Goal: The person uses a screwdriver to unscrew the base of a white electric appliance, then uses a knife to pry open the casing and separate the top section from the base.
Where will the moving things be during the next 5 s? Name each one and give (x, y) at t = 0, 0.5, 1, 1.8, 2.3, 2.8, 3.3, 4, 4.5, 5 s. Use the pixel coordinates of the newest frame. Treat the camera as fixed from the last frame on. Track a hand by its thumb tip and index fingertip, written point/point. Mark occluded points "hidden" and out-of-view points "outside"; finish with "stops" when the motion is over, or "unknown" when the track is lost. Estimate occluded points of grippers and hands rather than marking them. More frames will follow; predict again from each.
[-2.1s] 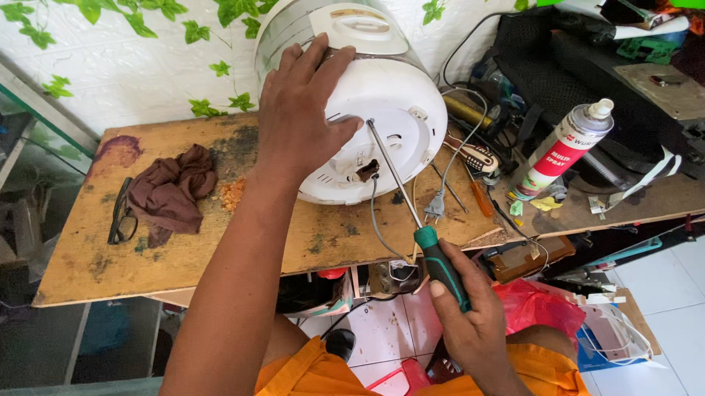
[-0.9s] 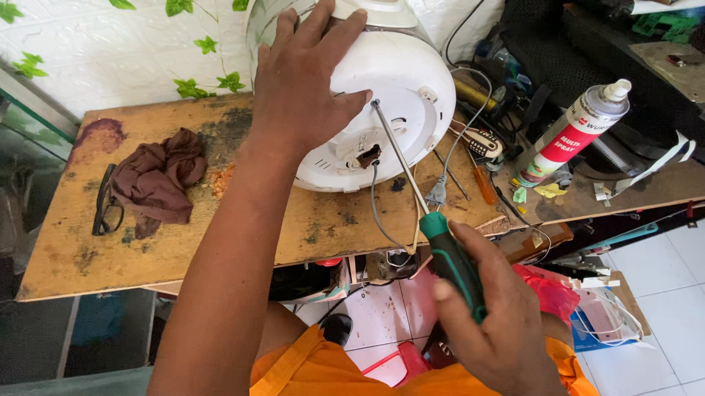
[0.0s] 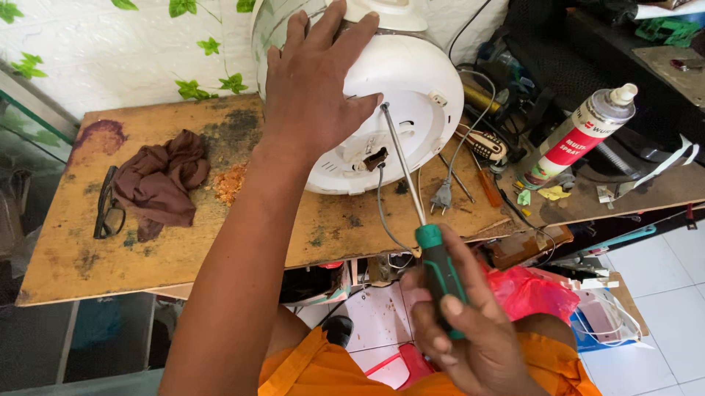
green and black screwdriver: (427, 232) (437, 230) (442, 226) (452, 220) (445, 219) (453, 216) (445, 216) (447, 220) (443, 225) (452, 217)
left hand: (378, 96)/(371, 19) (376, 100)/(372, 23) (380, 97)/(374, 21) (377, 96)/(372, 20) (379, 99)/(372, 18) (377, 99)/(372, 18) (377, 98)/(371, 19) (394, 107)/(385, 121) (385, 100)/(401, 42) (386, 82)/(375, 110)
right hand: (446, 306)/(441, 228) (464, 271)/(452, 226) (444, 299)/(472, 262) (471, 292)/(507, 258) (441, 301)/(481, 249) (492, 297)/(487, 239) (448, 320)/(490, 246) (469, 305)/(462, 259) (452, 296)/(497, 261) (474, 292)/(524, 262)

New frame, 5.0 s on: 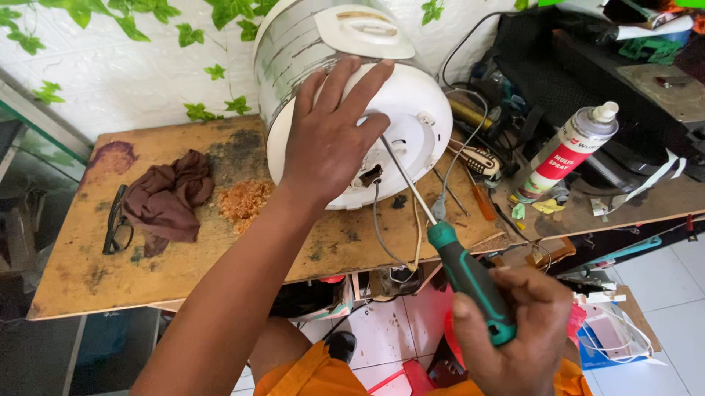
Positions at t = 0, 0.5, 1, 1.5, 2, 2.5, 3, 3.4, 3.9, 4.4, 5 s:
green and black screwdriver: (439, 232) (446, 227) (447, 230) (454, 225) (453, 224) (451, 224) (459, 219) (456, 222) (453, 224) stops
left hand: (375, 106)/(365, 132) (381, 117)/(379, 126) (376, 115)/(371, 138) (376, 114)/(370, 135) (380, 113)/(378, 124) (383, 114)/(383, 129) (376, 119)/(376, 129) (372, 103)/(367, 131) (377, 115)/(379, 126) stops
right hand: (461, 304)/(509, 275) (481, 316)/(504, 264) (455, 308)/(513, 255) (466, 288)/(530, 260) (474, 292)/(518, 275) (469, 295)/(543, 265) (503, 299)/(545, 244) (478, 305)/(533, 247) (480, 292)/(540, 257) (479, 294)/(535, 253) (471, 292)/(521, 256)

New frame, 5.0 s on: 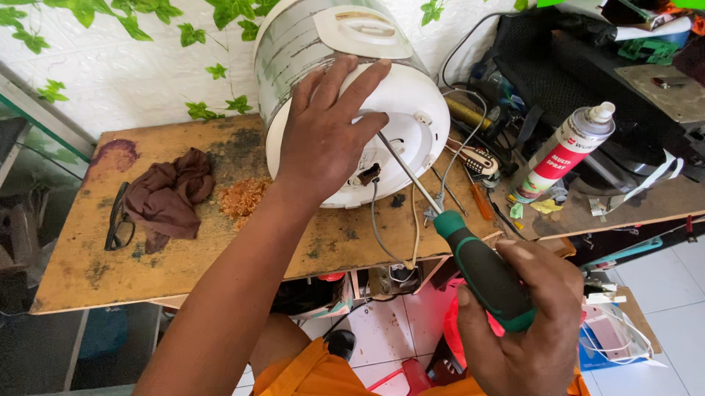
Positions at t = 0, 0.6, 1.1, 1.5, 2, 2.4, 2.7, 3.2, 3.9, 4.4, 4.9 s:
green and black screwdriver: (446, 222) (446, 226) (453, 220) (445, 226) (450, 227) (449, 223) (444, 225) (452, 221) (436, 234) (416, 240) (413, 241)
left hand: (375, 115)/(376, 124) (373, 114)/(363, 139) (370, 119)/(376, 125) (358, 115)/(369, 112) (360, 155)/(372, 149) (371, 157)/(367, 130) (374, 161)/(374, 127) (370, 157)/(370, 138) (391, 159)/(405, 163) (388, 157)/(393, 164) (394, 160)/(396, 166)
right hand: (465, 289)/(513, 253) (477, 300)/(513, 243) (467, 308)/(527, 253) (464, 287)/(507, 255) (469, 292)/(512, 249) (468, 291)/(507, 277) (456, 286)/(480, 277) (475, 290)/(507, 276) (453, 309)/(492, 278) (421, 314)/(446, 306) (424, 321)/(416, 313)

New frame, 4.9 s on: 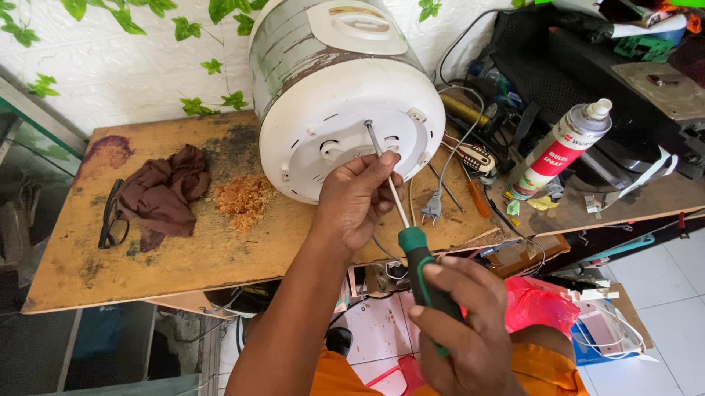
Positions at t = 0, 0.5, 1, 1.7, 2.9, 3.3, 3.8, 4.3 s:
green and black screwdriver: (411, 236) (419, 235) (414, 234) (400, 243) (400, 239) (398, 243) (418, 235) (413, 240)
left hand: (392, 156)/(394, 162) (395, 152)/(398, 158) (386, 155)/(395, 148) (392, 160)/(397, 158) (393, 154)/(383, 166) (386, 157)/(391, 157) (369, 138)/(376, 150) (376, 116)/(379, 128)
right hand: (422, 317)/(414, 309) (423, 308)/(448, 304) (425, 302)/(447, 309) (379, 321)/(392, 317) (399, 311)/(393, 305) (382, 315)/(388, 298) (424, 306)/(445, 305) (419, 323)/(417, 312)

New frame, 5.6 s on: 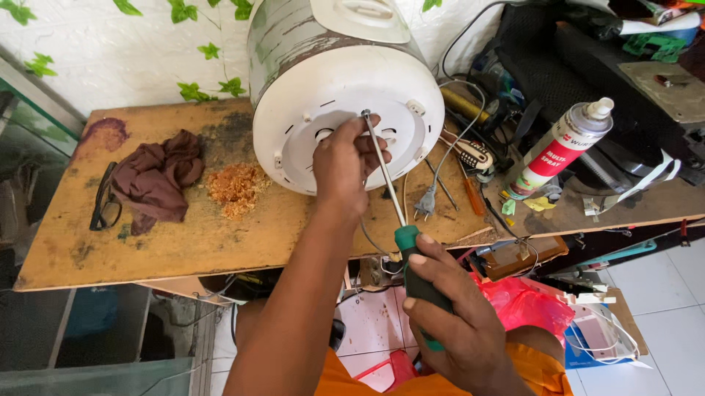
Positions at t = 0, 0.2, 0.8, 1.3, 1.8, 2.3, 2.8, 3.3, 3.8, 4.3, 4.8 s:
left hand: (359, 122)/(379, 119) (381, 126)/(387, 129) (376, 128)/(392, 132) (381, 136)/(394, 140) (385, 140)/(386, 145) (382, 131)/(381, 137) (372, 127)/(379, 125) (372, 105)/(373, 111) (365, 116)/(381, 120) (363, 121)/(384, 120) (367, 127)/(378, 117)
right hand: (407, 315)/(409, 303) (409, 303)/(413, 294) (413, 303)/(424, 288) (401, 306)/(439, 289) (407, 300)/(425, 285) (413, 304)/(417, 285) (407, 303)/(418, 281) (405, 307)/(415, 283) (403, 310)/(407, 287) (409, 300)/(415, 281) (411, 306)/(417, 288)

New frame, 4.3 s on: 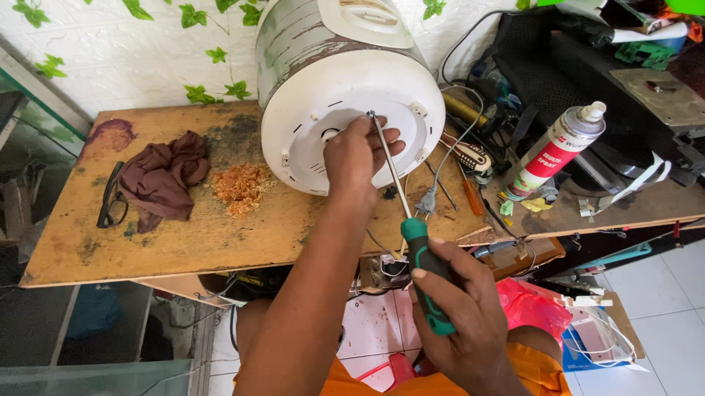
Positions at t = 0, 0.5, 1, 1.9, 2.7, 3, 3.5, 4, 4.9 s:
green and black screwdriver: (413, 228) (412, 233) (404, 235) (411, 233) (404, 238) (406, 242) (382, 316) (358, 384) (360, 372)
small metal screw: (371, 113) (371, 114) (370, 113) (368, 114) hidden hidden (372, 173) (418, 286) hidden
left hand: (367, 123)/(387, 123) (370, 129)/(381, 121) (386, 130)/(389, 136) (385, 142)/(388, 143) (375, 110)/(379, 117) (376, 113)/(381, 123) (370, 179)/(379, 190) (417, 289)/(417, 302) (393, 301)/(395, 312)
right hand: (413, 293)/(419, 274) (414, 299)/(420, 280) (416, 308)/(395, 286) (399, 304)/(421, 271) (405, 305)/(402, 287) (408, 313)/(401, 291) (376, 375)/(362, 364) (427, 294)/(420, 284) (488, 214)/(486, 198)

